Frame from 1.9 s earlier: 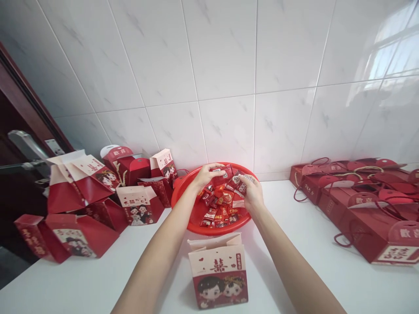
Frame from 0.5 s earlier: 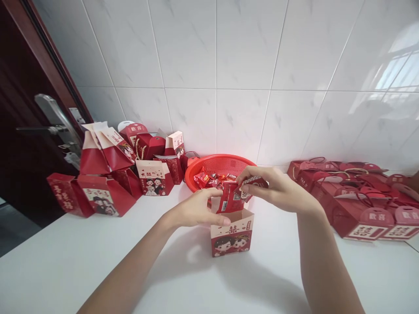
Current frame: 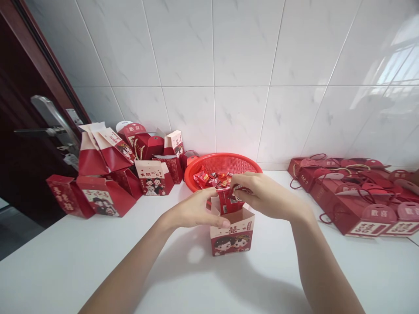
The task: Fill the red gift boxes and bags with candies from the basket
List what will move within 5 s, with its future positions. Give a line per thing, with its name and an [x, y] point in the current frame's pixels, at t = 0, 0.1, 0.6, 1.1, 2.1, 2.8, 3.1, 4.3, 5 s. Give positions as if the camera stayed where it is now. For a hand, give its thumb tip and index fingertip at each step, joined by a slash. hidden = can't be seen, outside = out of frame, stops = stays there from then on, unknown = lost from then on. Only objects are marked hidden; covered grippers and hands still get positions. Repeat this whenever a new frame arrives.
red gift box with cartoon couple faces: [232, 231] [232, 231] [232, 231] [232, 231] [234, 218] [233, 213] [237, 215] [236, 221] [246, 239]
bunch of red candy packets: [230, 198] [231, 207] [228, 213] hidden hidden hidden hidden hidden hidden
left hand: [232, 227]/[232, 203] [232, 226]/[232, 200] [230, 227]/[237, 202] [231, 228]/[235, 204] [225, 202]/[234, 199] [217, 192]/[225, 177] [223, 195]/[226, 178] [228, 200]/[229, 195] [233, 206]/[227, 213]
right hand: [242, 189]/[245, 198] [240, 190]/[241, 200] [235, 197]/[232, 212] [227, 199]/[217, 205] [247, 184]/[239, 170] [245, 188]/[238, 185] [249, 192]/[247, 195] [246, 201]/[254, 200] [260, 212]/[255, 212]

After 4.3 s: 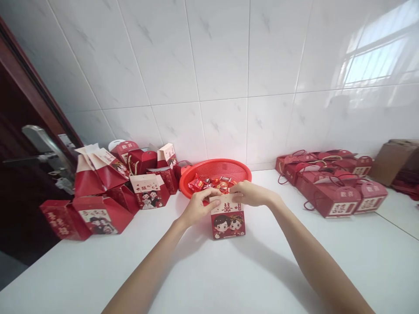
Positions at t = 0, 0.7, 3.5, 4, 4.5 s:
red gift box with cartoon couple faces: [227, 216] [235, 221] [374, 209] stops
red gift box with bride and groom: [88, 174] [88, 174] [75, 169] [128, 185] [245, 231]
left hand: [220, 201]/[221, 196] [225, 205]/[221, 213] [76, 164]/[78, 158] [115, 193]/[111, 182] [233, 223]/[231, 202]
right hand: [236, 199]/[242, 197] [246, 206]/[244, 208] [269, 214]/[263, 209] [264, 216]/[260, 211] [266, 220]/[255, 216]

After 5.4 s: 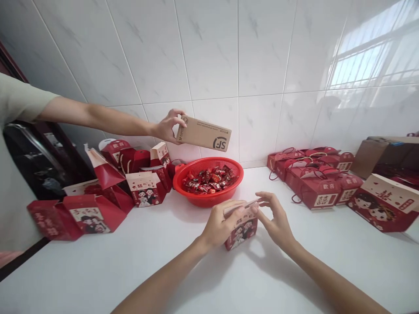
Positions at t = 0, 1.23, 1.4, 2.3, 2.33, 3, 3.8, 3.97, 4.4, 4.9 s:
red gift box with bride and groom: [241, 226] [219, 224] stops
bunch of red and orange candy packets: hidden hidden hidden [214, 169] [215, 170] [224, 164] [215, 170] stops
left hand: [245, 207]/[250, 203] [214, 175]/[219, 172] [215, 182]/[220, 180] [212, 171]/[215, 170] [212, 171]/[215, 170] [220, 191]/[223, 188] [214, 172]/[215, 169] [211, 171]/[212, 163] [211, 168]/[213, 167] [211, 169]/[214, 170]
right hand: [253, 206]/[255, 198] [228, 158]/[227, 164] [224, 164]/[222, 166] [213, 168]/[217, 170] [214, 168]/[218, 170] [222, 164]/[226, 165] [213, 170]/[217, 171] [213, 171]/[219, 172] [212, 173]/[218, 172] [211, 177]/[215, 174]

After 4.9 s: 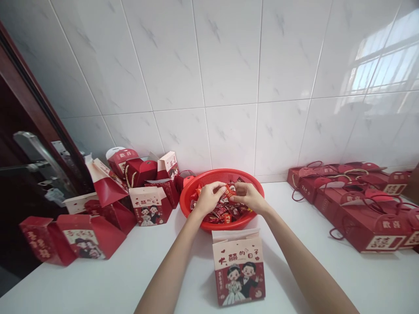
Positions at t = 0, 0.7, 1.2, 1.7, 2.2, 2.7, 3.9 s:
right hand: [227, 200]/[230, 194] [228, 195]/[232, 192] [229, 195]/[232, 192] [229, 194]/[233, 191] [232, 186]/[236, 187] [233, 185]/[235, 186] [232, 188]/[232, 188]

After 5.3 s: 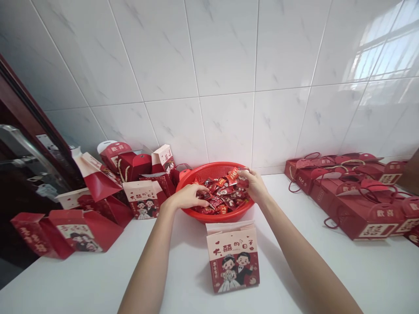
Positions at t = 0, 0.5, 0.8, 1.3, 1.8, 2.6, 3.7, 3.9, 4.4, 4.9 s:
bunch of red and orange candy packets: [236, 178] [233, 180] [230, 181] [227, 185] [224, 182] [234, 179] [230, 177] [237, 165] [240, 168] [246, 166]
left hand: [208, 203]/[210, 193] [216, 179]/[210, 189] [220, 179]/[219, 183] [220, 179]/[222, 180] [225, 189]/[222, 176] [215, 185]/[220, 184] [216, 176]/[213, 166] [230, 210]/[234, 200] unknown
right hand: [236, 171]/[240, 172] [231, 173]/[235, 174] [226, 176]/[230, 177] [222, 181]/[224, 179] [221, 182]/[223, 179] [233, 171]/[238, 174] [230, 171]/[234, 173] [239, 160]/[242, 163] [243, 158]/[248, 159] [247, 157]/[252, 158]

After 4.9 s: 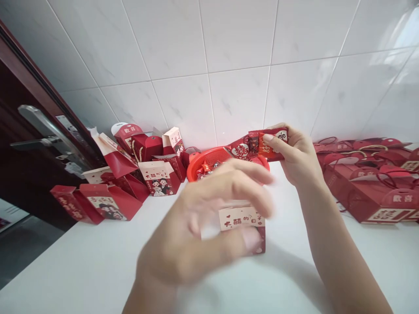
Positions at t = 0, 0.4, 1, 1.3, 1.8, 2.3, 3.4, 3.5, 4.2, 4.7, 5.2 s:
red gift box with bride and groom: [242, 226] [245, 228] [239, 213] [246, 217] [250, 220] [249, 220] [250, 221] [249, 221] [249, 221] [249, 220] [236, 196]
bunch of red and orange candy packets: [260, 145] [270, 156] [278, 162] [274, 165] [256, 182] [251, 180] [247, 181] [247, 179] [251, 188] hidden hidden
right hand: [262, 134]/[267, 136] [269, 146]/[270, 148] [273, 154]/[275, 157] [269, 157]/[269, 160] [253, 179]/[251, 181] [241, 190]/[247, 187] [227, 194]/[247, 179] [227, 189]/[247, 178] [240, 180]/[240, 180] [243, 176]/[244, 176] [247, 181]/[236, 163]

